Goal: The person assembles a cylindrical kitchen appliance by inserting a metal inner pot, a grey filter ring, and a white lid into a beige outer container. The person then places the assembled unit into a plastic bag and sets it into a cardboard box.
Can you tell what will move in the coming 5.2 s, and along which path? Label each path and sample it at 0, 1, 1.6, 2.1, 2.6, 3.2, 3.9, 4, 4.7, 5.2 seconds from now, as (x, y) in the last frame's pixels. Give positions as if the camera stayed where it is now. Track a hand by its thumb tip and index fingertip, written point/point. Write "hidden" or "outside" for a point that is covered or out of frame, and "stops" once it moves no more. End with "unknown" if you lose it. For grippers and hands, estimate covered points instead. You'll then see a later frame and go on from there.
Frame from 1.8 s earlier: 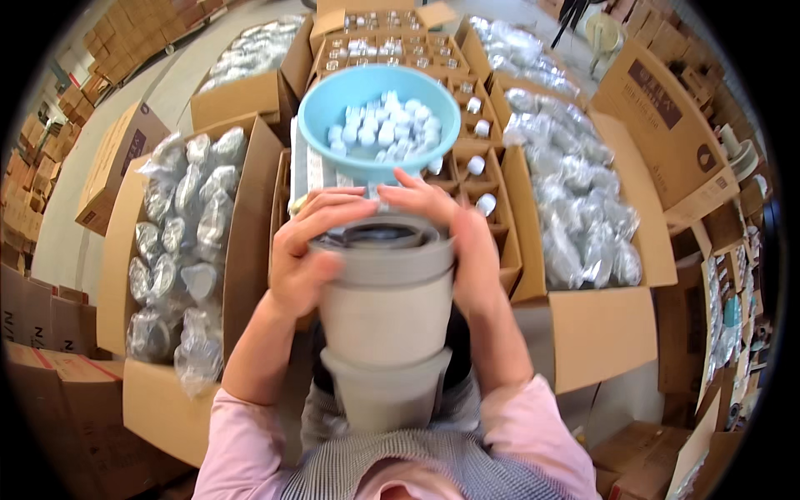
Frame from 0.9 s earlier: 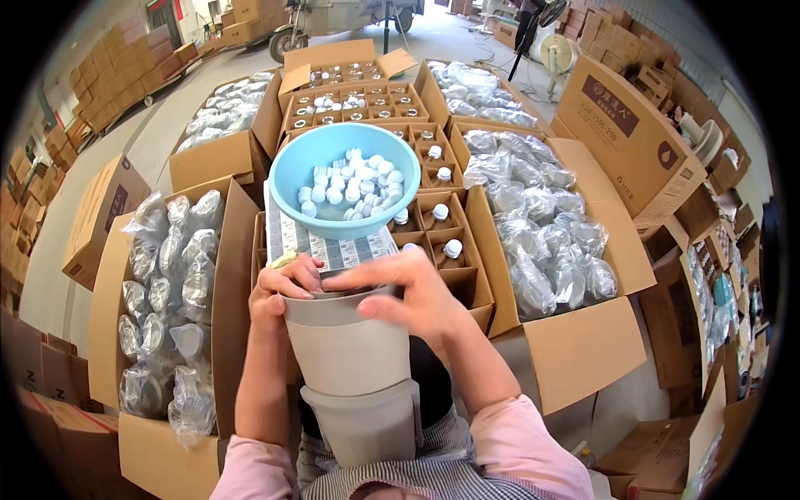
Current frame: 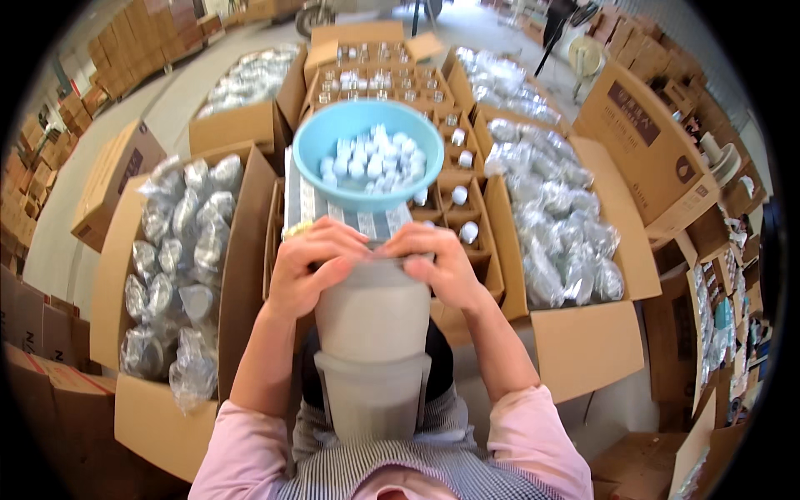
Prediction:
beige thermos jug with white labels: (372, 337) (431, 384) (425, 396) (392, 351) (371, 349) (386, 353) (394, 361) (406, 356) (404, 365) (411, 386)
clear plastic bag: hidden (391, 459) (391, 459) (397, 457) (393, 471) (386, 484) (379, 474) (386, 471) (401, 464) (390, 468)
left hand: (347, 268)/(364, 250) (356, 411)/(332, 357) (321, 397)/(314, 378) (330, 359)/(338, 357) (319, 354)/(330, 356) (343, 360)/(352, 362) (398, 412)/(378, 364) (380, 441)/(361, 396) (382, 488)/(382, 480) (357, 483)/(347, 466)
right hand: (397, 266)/(385, 256) (478, 317)/(469, 301) (502, 326)/(479, 304) (486, 449)/(470, 433) (458, 419)/(450, 416) (414, 426)/(434, 426) (400, 305)/(413, 230) (410, 298)/(427, 241) (408, 305)/(434, 257) (422, 325)/(446, 278)

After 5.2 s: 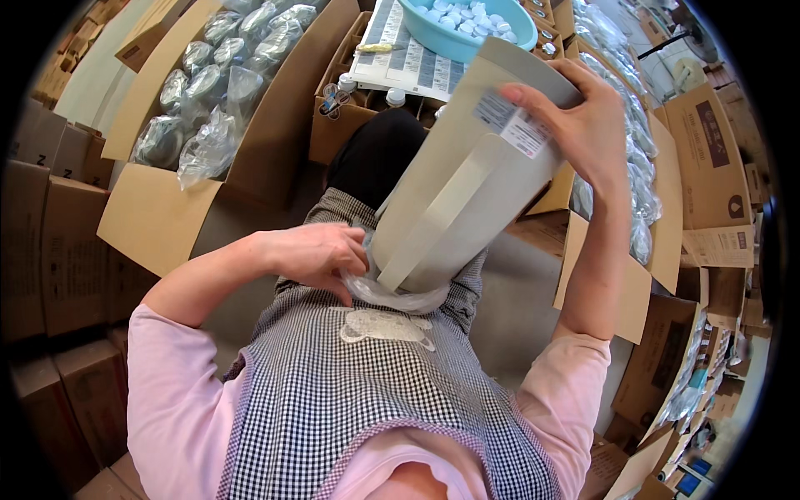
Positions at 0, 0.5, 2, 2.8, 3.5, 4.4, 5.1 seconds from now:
beige thermos jug with white labels: (465, 172) (534, 170) (413, 148) (344, 148) (426, 165) (445, 157) (458, 145)
clear plastic bag: (391, 290) (389, 273) (421, 293) (403, 292) (409, 277) (420, 270) (397, 264)
left hand: (343, 304)/(341, 277) (353, 297)/(369, 265) (361, 145)/(372, 152) (304, 162)/(329, 154) (365, 182)/(374, 173) (407, 131)/(409, 147) (412, 131)/(403, 171)
right hand: (509, 93)/(537, 78) (676, 94)/(673, 89) (471, 304)/(481, 297) (434, 286)/(424, 261) (464, 185)/(462, 166) (450, 267)/(463, 249) (374, 242)/(378, 230)

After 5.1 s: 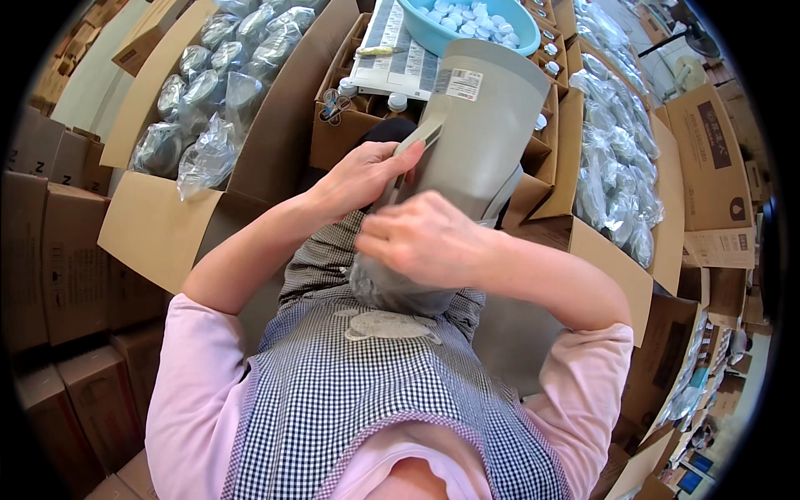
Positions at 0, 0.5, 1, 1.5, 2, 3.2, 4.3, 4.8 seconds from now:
beige thermos jug with white labels: (462, 156) (447, 166) (484, 159) (510, 183) (497, 131) (126, 136) (187, 133) (182, 145)
clear plastic bag: (402, 282) (439, 197) (503, 125) (528, 158) (521, 120) (115, 133) (181, 128) (182, 145)
left hand: (416, 143)/(407, 183) (395, 158)/(379, 164) (371, 101)/(355, 145) (404, 258)/(434, 272) (404, 249)/(431, 240) (116, 166)/(112, 161) (208, 170)/(206, 166) (179, 140)/(186, 139)
right hand: (378, 258)/(383, 246) (471, 110)/(513, 106) (625, 43)/(620, 81) (737, 172)/(705, 153) (752, 228)/(745, 201) (217, 175)/(221, 158) (205, 122)/(211, 103) (209, 173)/(195, 147)

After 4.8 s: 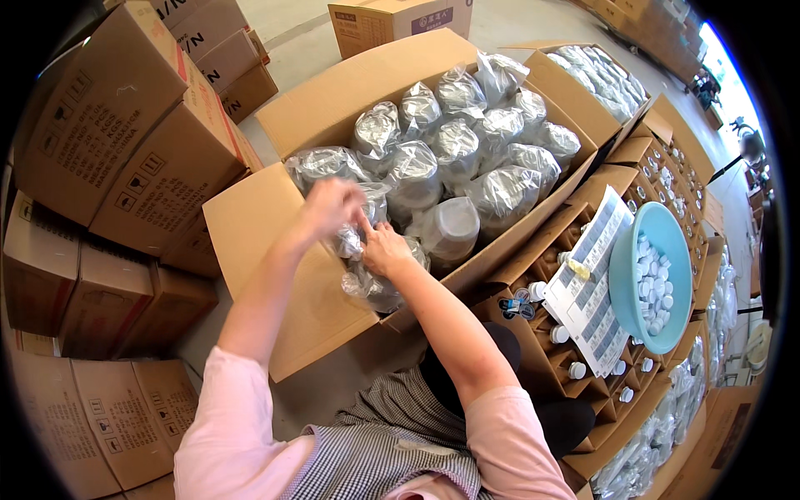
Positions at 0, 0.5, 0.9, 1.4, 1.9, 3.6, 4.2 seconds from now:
beige thermos jug with grey base: (320, 170) (317, 171) (306, 164) (287, 106) (609, 450) (590, 466) (611, 452)
clear plastic bag: (320, 167) (316, 168) (302, 161) (265, 96) (605, 437) (512, 476) (566, 478)
small yellow-handled knife: (579, 269) (579, 269) (579, 269) (579, 269) (579, 269) (579, 269) (568, 253)
blue and white barcode sticker: hidden hidden hidden hidden (672, 401) (612, 426) (614, 435)
left hand: (356, 202)/(364, 205) (357, 188)/(360, 181) (352, 184)/(349, 182) (328, 72)/(332, 54) (566, 355)/(576, 330) (501, 476)/(532, 458) (572, 268)/(574, 251)
right hand: (359, 246)/(361, 207) (354, 256)/(358, 213) (352, 254)/(356, 214) (392, 217)/(406, 196) (677, 441)/(674, 402) (628, 430)/(665, 422) (607, 446)/(643, 410)

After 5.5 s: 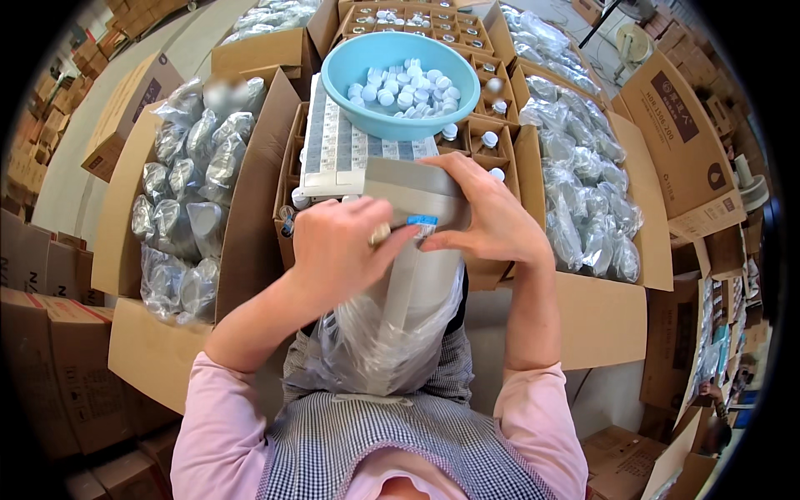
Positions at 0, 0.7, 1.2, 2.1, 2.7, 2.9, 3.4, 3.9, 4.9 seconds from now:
clear plastic bag: (381, 335) (384, 328) (369, 332) (367, 331) (369, 329) (370, 329) (368, 328) (376, 329) (389, 319)
small yellow-handled knife: (382, 232) (304, 185) (275, 230) (275, 236) (258, 275) (274, 240) (278, 260) (293, 250) (361, 116)
blue and white barcode sticker: (421, 226) (340, 178) (287, 221) stops
left hand: (404, 233)/(382, 231) (335, 185)/(317, 203) (290, 225)/(281, 239) (293, 228)/(277, 248) (284, 235)/(278, 243) (276, 237)/(274, 241) (275, 227)/(280, 219) (282, 228)/(286, 222) (381, 130)/(375, 141)
right hand: (425, 246)/(424, 165) (434, 238)/(429, 163) (445, 236)/(447, 174) (441, 234)/(448, 174) (444, 234)/(449, 174) (447, 233)/(450, 175) (445, 236)/(452, 176) (446, 235)/(451, 175) (385, 111)/(385, 110)

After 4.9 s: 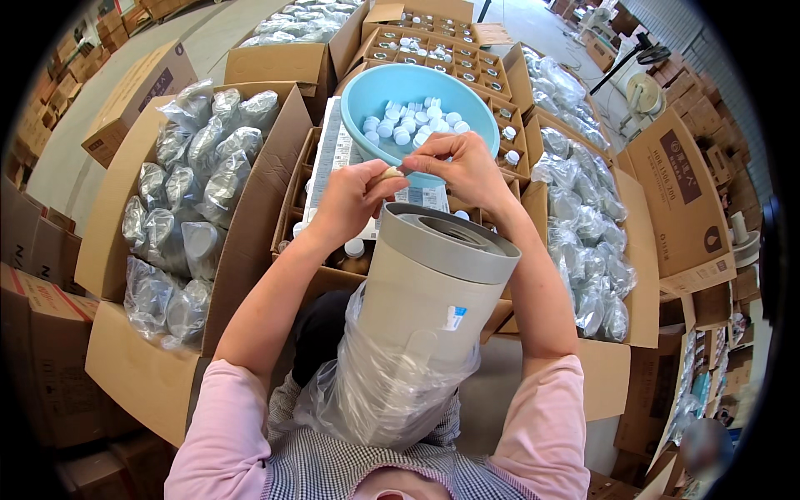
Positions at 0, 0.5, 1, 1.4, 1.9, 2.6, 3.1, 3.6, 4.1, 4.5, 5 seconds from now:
beige thermos jug with grey base: (415, 319) (415, 319) (399, 331) (410, 335) (446, 336) (465, 328) stops
clear plastic bag: (388, 381) (388, 381) (372, 388) (382, 378) (408, 387) (420, 384) stops
small yellow-handled knife: (390, 174) (402, 187) (365, 335) (344, 350) (322, 259) hidden hidden (374, 218) (374, 219) hidden hidden
left hand: (403, 184)/(394, 193) (422, 195)/(414, 196) (410, 350)/(392, 312) (373, 355)/(362, 334) (360, 274)/(344, 257) (371, 218)/(360, 214) (376, 219)/(366, 218) (377, 218)/(368, 220) (377, 213)/(370, 220) (373, 214)/(362, 212) (377, 219)/(368, 218)
right hand: (411, 165)/(410, 163) (411, 177)/(409, 180) (504, 251)/(454, 241) (502, 264)/(492, 263) (560, 280)/(519, 282) (389, 234)/(391, 209) (387, 240)/(392, 208) (384, 232)/(387, 210) stops

